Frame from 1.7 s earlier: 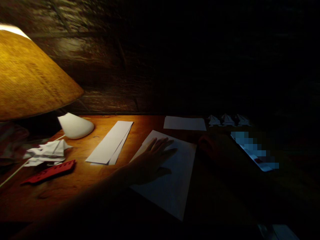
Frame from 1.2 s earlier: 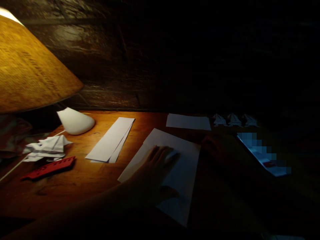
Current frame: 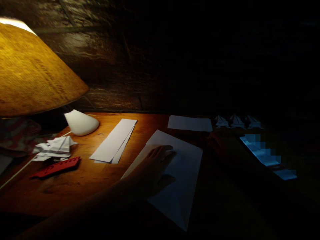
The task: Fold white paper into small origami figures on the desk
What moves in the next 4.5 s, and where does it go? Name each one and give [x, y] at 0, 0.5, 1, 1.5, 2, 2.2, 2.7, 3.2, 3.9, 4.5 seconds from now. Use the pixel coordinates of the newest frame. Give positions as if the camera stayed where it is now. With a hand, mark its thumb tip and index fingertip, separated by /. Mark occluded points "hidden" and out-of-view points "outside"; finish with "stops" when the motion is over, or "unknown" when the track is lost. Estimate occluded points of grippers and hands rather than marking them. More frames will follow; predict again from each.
white paper sheet: [171, 181] [169, 178] [171, 176] [173, 174] [175, 179] [182, 191] [190, 194] stops
red-handled knife: [206, 139] [197, 132] [200, 129] [204, 127] [188, 145] hidden hidden hidden hidden [199, 144]
left hand: [172, 176]/[178, 153] [159, 150]/[168, 149] [164, 152]/[166, 155] [162, 140]/[164, 141] [164, 136]/[163, 139] [173, 147]/[179, 148] [172, 203]/[181, 167] [174, 202]/[184, 169] [172, 199]/[181, 168] [172, 199]/[182, 169]
right hand: [208, 142]/[206, 141] [212, 139]/[210, 138] [214, 136]/[212, 136] [215, 135]/[213, 134] [210, 145]/[207, 144] [205, 145]/[203, 145] [204, 151]/[202, 143] unknown

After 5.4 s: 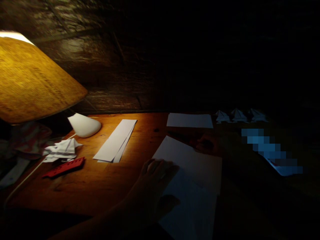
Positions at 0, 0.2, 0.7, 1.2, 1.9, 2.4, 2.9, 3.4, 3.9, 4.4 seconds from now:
white paper sheet: [189, 205] [188, 215] [187, 214] [178, 184] [178, 184] [178, 184] [177, 184] [185, 176] [184, 159] [188, 138]
red-handled knife: [193, 140] [191, 138] [191, 133] [205, 125] [231, 111] [203, 121] [190, 120] stops
white paper offcut strip: [189, 163] [189, 172] [186, 167] [185, 120] [196, 119] [189, 120] stops
left hand: [174, 197]/[180, 169] [175, 195]/[178, 178] [178, 185]/[175, 188] [165, 124]/[165, 129] [185, 125]/[186, 125] [173, 129]/[173, 128] [171, 148]/[172, 140] [172, 146]/[171, 139] [166, 124]/[167, 123] [165, 124]/[166, 126]
right hand: [196, 146]/[198, 145] [197, 145]/[198, 144] [200, 140]/[200, 140] unknown

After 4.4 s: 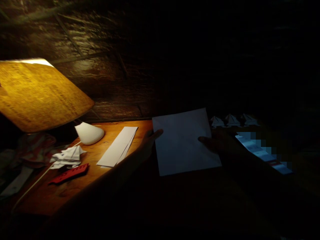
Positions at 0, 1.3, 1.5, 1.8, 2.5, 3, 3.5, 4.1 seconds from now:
white paper sheet: [185, 142] [188, 141] [188, 141] [190, 144] [195, 154] [196, 156] [190, 156] [186, 154]
left hand: [164, 130]/[166, 132] [169, 138]/[168, 136] [168, 136]/[168, 135] [169, 140]/[168, 136] [187, 169]/[187, 139] [185, 167]/[193, 150] [178, 160]/[187, 149] [182, 167]/[187, 145]
right hand: [199, 138]/[202, 141] [203, 137]/[202, 138] [202, 136]/[201, 135] [203, 137]/[201, 133] [200, 142]/[197, 142] [210, 134]/[204, 137] [195, 158]/[188, 139] [195, 167]/[185, 143]

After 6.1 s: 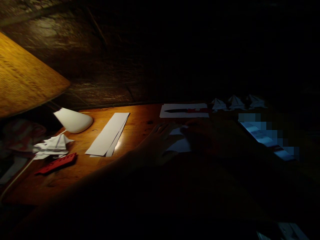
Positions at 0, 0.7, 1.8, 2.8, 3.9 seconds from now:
white paper sheet: [181, 141] [182, 140] [185, 138] [188, 138] [177, 137]
left hand: [176, 153]/[184, 137] [174, 151]/[184, 136] [174, 146]/[188, 141] [174, 146]/[189, 141] [175, 148]/[185, 144]
right hand: [196, 148]/[182, 130] [196, 146]/[185, 133] [199, 142]/[187, 129] [208, 146]/[191, 127] [186, 146]/[178, 123]

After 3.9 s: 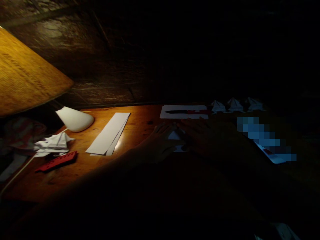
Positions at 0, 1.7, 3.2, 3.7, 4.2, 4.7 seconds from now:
left hand: [174, 148]/[184, 145] [163, 149]/[174, 128] [163, 149]/[173, 127] [163, 149]/[173, 127] [175, 152]/[180, 151] [177, 150]/[179, 149]

